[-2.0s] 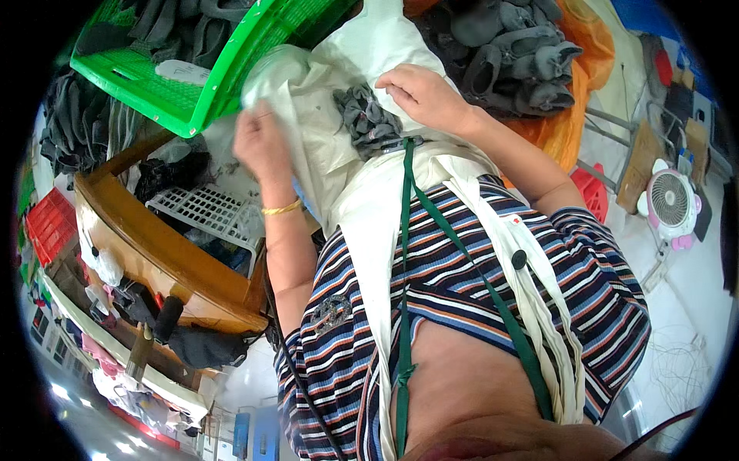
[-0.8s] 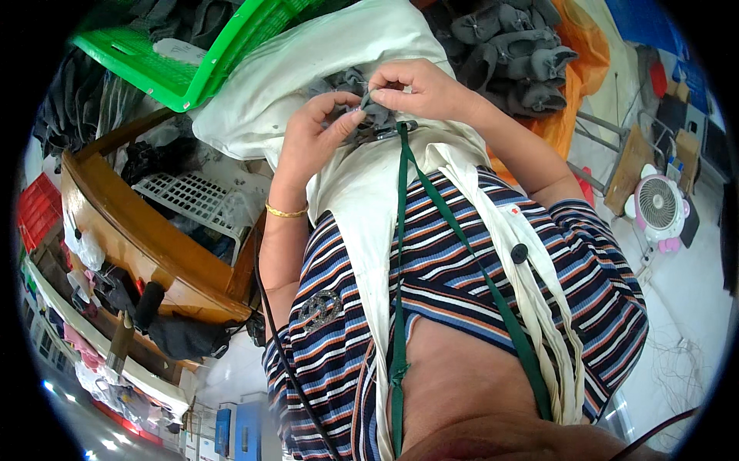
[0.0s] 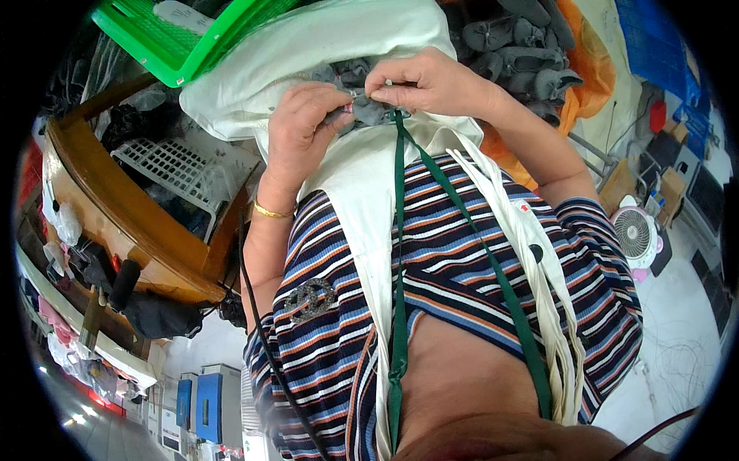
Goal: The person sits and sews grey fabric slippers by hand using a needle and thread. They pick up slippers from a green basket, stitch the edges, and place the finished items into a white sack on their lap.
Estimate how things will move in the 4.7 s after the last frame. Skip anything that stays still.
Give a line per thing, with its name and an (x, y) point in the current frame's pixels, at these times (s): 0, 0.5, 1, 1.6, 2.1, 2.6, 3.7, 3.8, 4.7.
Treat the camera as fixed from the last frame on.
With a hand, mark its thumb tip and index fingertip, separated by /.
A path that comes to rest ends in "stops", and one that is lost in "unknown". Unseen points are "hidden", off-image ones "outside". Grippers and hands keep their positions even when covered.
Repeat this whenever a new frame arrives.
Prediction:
small grey fabric bow: (356, 108) (356, 125) (366, 141) (370, 143) (342, 126) hidden (361, 41) (359, 51) (349, 39)
sewing needle with dark thread: (364, 92) (359, 114) (363, 132) hidden hidden hidden (390, 36) (384, 49) (374, 38)
left hand: (347, 118)/(347, 100) (347, 131)/(348, 113) (356, 141)/(356, 129) (367, 147)/(361, 133) (358, 130)/(353, 120) (337, 101)/(331, 97) outside unknown
right hand: (379, 98)/(372, 92) (381, 114)/(369, 112) (373, 130)/(372, 131) (360, 140)/(345, 115) (358, 133)/(354, 123) (600, 18)/(611, 30) (385, 50)/(392, 45) (383, 63)/(390, 58) (375, 50)/(383, 46)

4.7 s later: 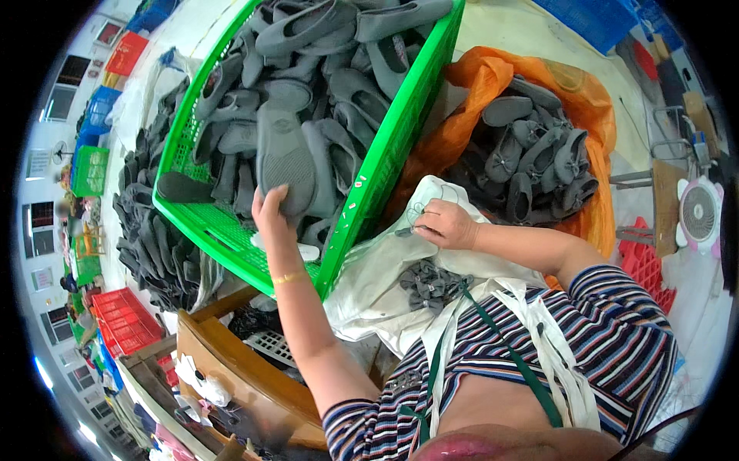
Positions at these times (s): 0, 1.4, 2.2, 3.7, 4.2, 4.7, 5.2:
grey fabric slipper: (284, 156) (403, 275) (384, 299) stops
small grey fabric bow: (403, 232) (361, 218) (383, 283) (398, 301) stops
sewing needle with dark thread: (416, 224) (376, 214) (387, 278) (397, 285) stops
left hand: (283, 189)/(281, 172) (413, 307)/(386, 275) (385, 303)/(383, 298) (386, 291)/(387, 284) stops
right hand: (421, 231)/(423, 226) (380, 217)/(377, 219) (392, 282)/(387, 278) (404, 282)/(400, 279) (402, 281)/(402, 278) (406, 285)/(402, 281) (407, 285)/(400, 281)

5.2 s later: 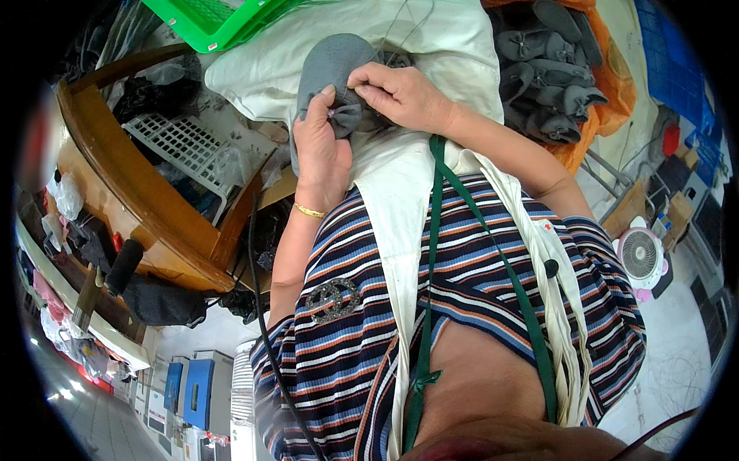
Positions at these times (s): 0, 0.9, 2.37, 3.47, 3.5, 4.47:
grey fabric slipper: (326, 97) (325, 99) (386, 46) (387, 58) stops
small grey fabric bow: (336, 115) (342, 101) (392, 67) (379, 78) stops
sewing needle with dark thread: (349, 89) hidden hidden hidden hidden (398, 88)
left hand: (327, 88)/(332, 83) (367, 96)/(361, 84) (377, 74)/(382, 63) (377, 82)/(376, 76) (375, 83)/(375, 77) (370, 82)/(383, 83)
right hand: (362, 93)/(354, 83) (356, 77)/(356, 70) (554, 14)/(553, 13) (513, 47)/(505, 44) (482, 54)/(470, 51) (418, 97)/(409, 91)

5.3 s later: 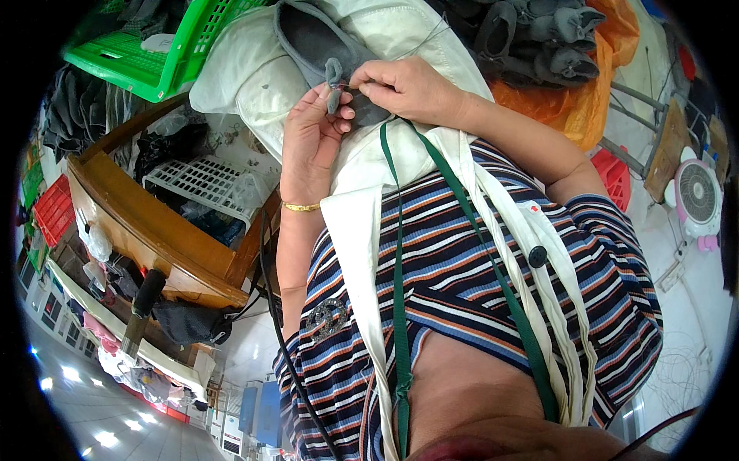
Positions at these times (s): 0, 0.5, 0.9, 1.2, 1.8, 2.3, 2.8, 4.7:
small grey fabric bow: (334, 84) (334, 84) (345, 82) (354, 86) (357, 79) (357, 77) (351, 78) (349, 91)
sewing needle with dark thread: (345, 86) (346, 86) (358, 82) (364, 88) (368, 83) hidden hidden hidden
left hand: (323, 90)/(337, 87) (322, 90)/(337, 86) (329, 88)/(336, 81) (345, 94)/(344, 85) (345, 87)/(347, 81) (348, 85)/(350, 82) (363, 84)/(365, 82) (347, 104)/(339, 93)
right hand: (365, 88)/(358, 85) (366, 89)/(357, 84) (369, 91)/(366, 91) (366, 92)/(367, 99) (373, 83)/(360, 83) (366, 81)/(359, 70) (356, 77)/(355, 73) outside

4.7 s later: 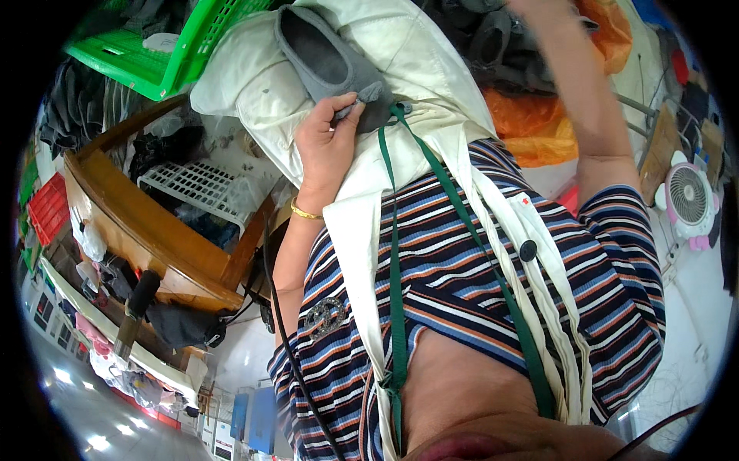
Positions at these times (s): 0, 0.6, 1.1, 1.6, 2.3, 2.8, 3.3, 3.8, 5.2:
grey fabric slipper: (333, 66) (322, 77) (320, 83) (318, 84) (316, 87) (311, 69) (323, 83) stops
small grey fabric bow: (358, 100) (353, 120) (350, 122) (350, 122) (349, 129) (347, 124) (346, 120) (346, 117) (337, 121)
sewing needle with dark thread: hidden (349, 103) (343, 110) (340, 111) hidden hidden hidden hidden (339, 115)
left hand: (356, 111)/(349, 102) (346, 134)/(343, 125) (344, 135)/(339, 128) (345, 136)/(338, 128) (345, 137)/(344, 127) (341, 136)/(346, 121) (342, 131)/(338, 122) (343, 127)/(337, 119) (339, 128)/(329, 126)
right hand: outside (360, 98)/(356, 96) (361, 107)/(353, 103) (353, 108)/(347, 106) (339, 110)/(339, 101) (328, 115)/(326, 109) (330, 2)/(346, 17) outside (365, 122)/(362, 116)

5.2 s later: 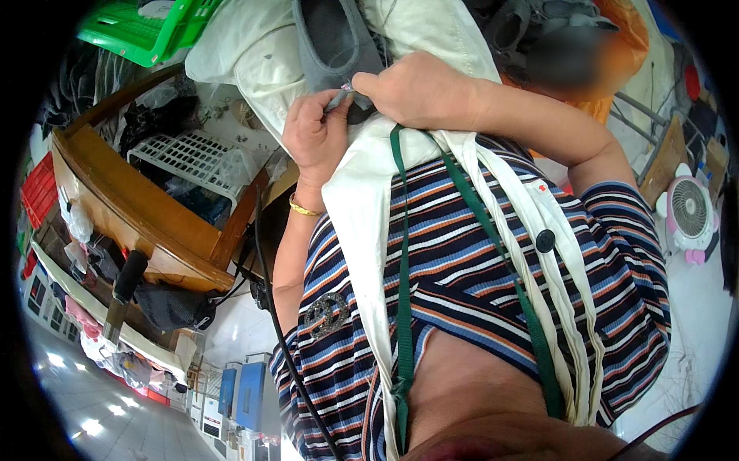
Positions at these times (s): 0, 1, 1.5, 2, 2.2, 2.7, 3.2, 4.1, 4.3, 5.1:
grey fabric slipper: (337, 51) (330, 42) (332, 53) (340, 45) (336, 46) (327, 50) (339, 47) (287, 68) (285, 69) (317, 80)
small grey fabric bow: (346, 91) (351, 96) (353, 87) (356, 85) (353, 85) (348, 88) (350, 74) (254, 44) (262, 48) (300, 63)
sewing needle with dark thread: (350, 84) hidden hidden hidden hidden (323, 38) (332, 22) outside outside (304, 30)
left hand: (347, 98)/(337, 95) (347, 106)/(346, 92) (347, 102)/(343, 89) (345, 99)/(345, 84) (338, 98)/(339, 82) (340, 99)/(338, 85) (356, 110)/(329, 116) (212, 39)/(202, 40) (244, 53)/(233, 58) (302, 76)/(288, 70)
right hand: (377, 94)/(374, 88) (344, 78)/(348, 71) (312, 14)/(331, 36) outside (369, 48)/(375, 47) (332, 43)/(348, 43) (333, 41)/(347, 38) outside outside (315, 64)/(306, 47)

